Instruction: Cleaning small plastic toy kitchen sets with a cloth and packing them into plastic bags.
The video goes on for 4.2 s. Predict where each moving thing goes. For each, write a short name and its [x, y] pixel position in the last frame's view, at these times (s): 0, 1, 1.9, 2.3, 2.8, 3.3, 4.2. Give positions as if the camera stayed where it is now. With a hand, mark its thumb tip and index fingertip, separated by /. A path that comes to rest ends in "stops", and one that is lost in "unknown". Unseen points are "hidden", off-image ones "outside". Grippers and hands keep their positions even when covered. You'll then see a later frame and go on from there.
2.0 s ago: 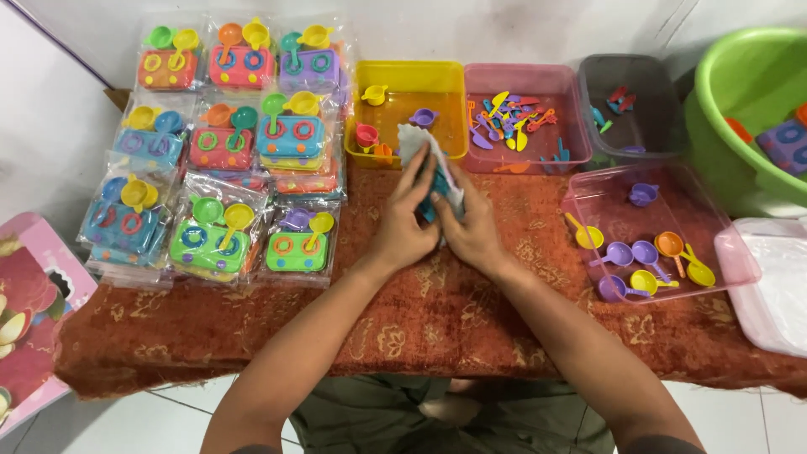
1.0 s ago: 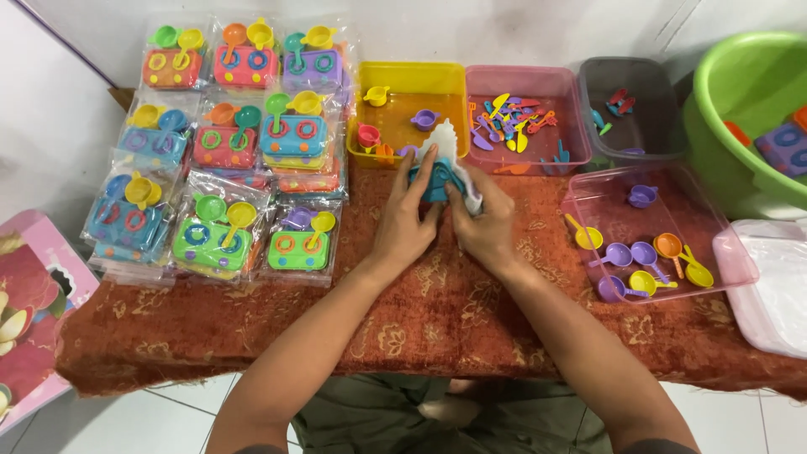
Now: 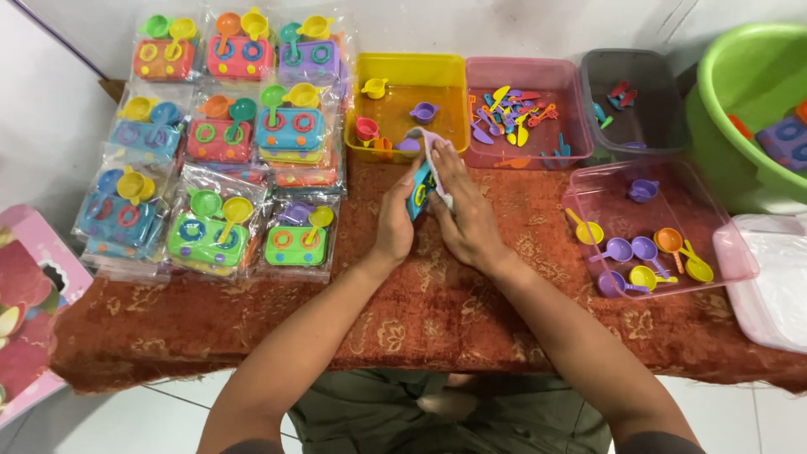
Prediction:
blue toy stove with yellow burners: [420, 189] [401, 203] [372, 184] [388, 191] [403, 189] [396, 183] [408, 194]
purple and white cloth: [432, 161] [425, 170] [408, 169] [420, 165] [428, 166] [421, 164] [428, 165]
left hand: [413, 180]/[433, 154] [385, 171]/[413, 170] [347, 149]/[379, 150] [360, 160]/[391, 158] [376, 167]/[403, 161] [366, 168]/[391, 148] [372, 172]/[411, 165]
right hand: [430, 197]/[428, 153] [407, 224]/[398, 184] [398, 230]/[386, 193] [402, 219]/[391, 179] [415, 206]/[409, 166] [415, 209]/[410, 169] [421, 207]/[413, 165]

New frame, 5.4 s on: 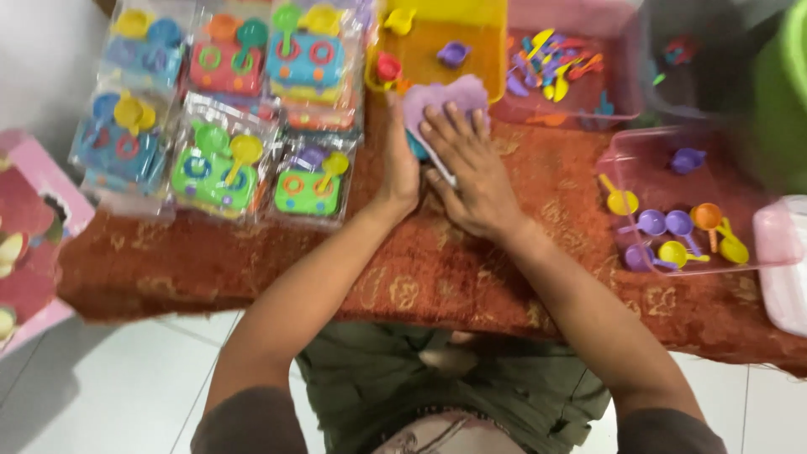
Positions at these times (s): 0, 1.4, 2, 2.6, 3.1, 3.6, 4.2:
blue toy stove with yellow burners: [417, 145] [428, 151] [426, 148] [428, 143] [441, 141] [440, 153] [456, 152]
purple and white cloth: [444, 116] [448, 128] [441, 119] [450, 124] [469, 130] [461, 130] [484, 137]
left hand: [399, 107]/[405, 84] [404, 129]/[433, 114] [388, 120]/[419, 98] [404, 111]/[433, 106] [408, 116]/[440, 107] [414, 123]/[444, 111] [437, 114]/[448, 112]
right hand: [431, 170]/[422, 128] [443, 157]/[439, 127] [456, 159]/[444, 133] [460, 151]/[443, 138] [476, 136]/[464, 132] [458, 154]/[449, 138] [502, 120]/[473, 115]

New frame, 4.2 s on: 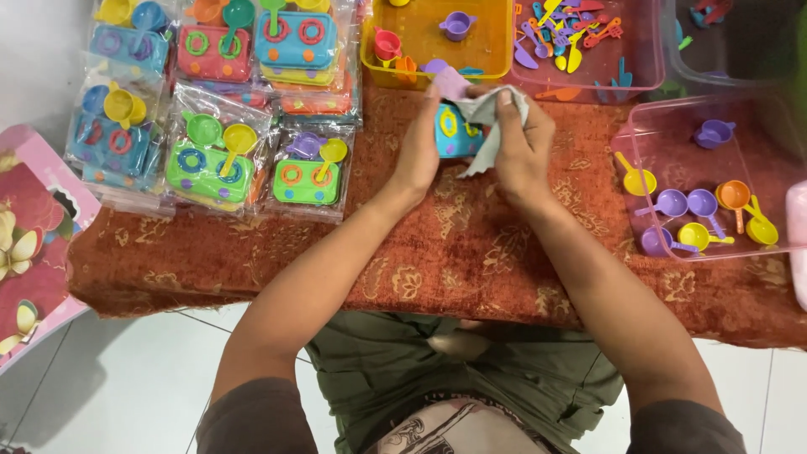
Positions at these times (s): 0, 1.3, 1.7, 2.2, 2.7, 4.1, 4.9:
blue toy stove with yellow burners: [458, 130] [464, 146] [430, 124] [428, 123] [437, 140] [428, 117] [448, 128]
purple and white cloth: [485, 113] [496, 126] [457, 101] [455, 118] [457, 123] [463, 125] [477, 121]
left hand: [435, 90]/[449, 86] [457, 109]/[488, 124] [406, 100]/[427, 86] [417, 98]/[450, 90] [419, 93]/[455, 102] [388, 96]/[440, 76] [413, 99]/[457, 89]
right hand: [504, 94]/[473, 90] [526, 95]/[505, 102] [442, 146]/[437, 109] [435, 143]/[428, 122] [446, 133]/[438, 110] [456, 130]/[453, 116] [469, 115]/[465, 97]

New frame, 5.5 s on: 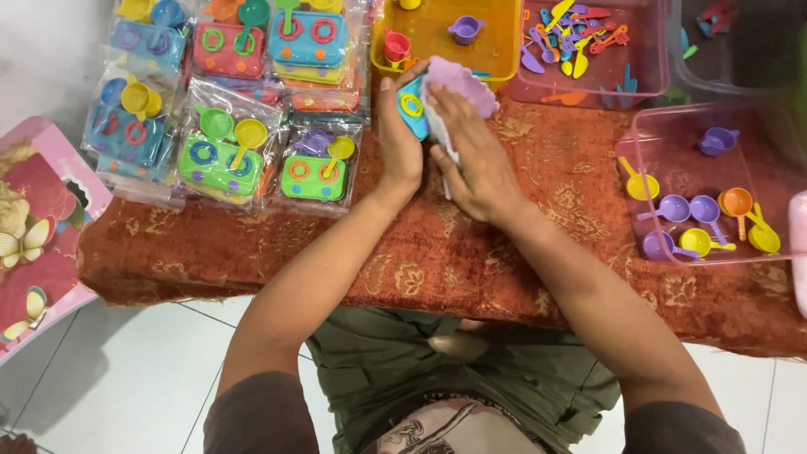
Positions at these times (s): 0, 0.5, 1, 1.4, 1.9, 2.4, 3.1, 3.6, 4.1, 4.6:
blue toy stove with yellow burners: [417, 106] [420, 97] [438, 94] [451, 109] [451, 121] [440, 132] [430, 89] [409, 76] [450, 94] [445, 105]
purple and white cloth: [455, 103] [462, 98] [478, 108] [487, 111] [481, 118] [461, 105] [471, 90] [441, 72] [486, 92] [452, 95]
left hand: [386, 87]/[426, 66] [387, 84]/[426, 57] [394, 72]/[433, 58] [420, 76]/[452, 79] [415, 87]/[457, 92] [407, 64]/[426, 55] [384, 44]/[454, 50] [358, 47]/[417, 33] [408, 51]/[441, 30] [391, 65]/[425, 43]
right hand: [433, 149]/[432, 96] [437, 149]/[442, 85] [466, 128]/[471, 75] [481, 111]/[479, 63] [479, 113]/[467, 74] [443, 143]/[438, 88] [454, 116]/[442, 93] [424, 132]/[409, 86] [476, 78]/[468, 40] [431, 130]/[419, 82]

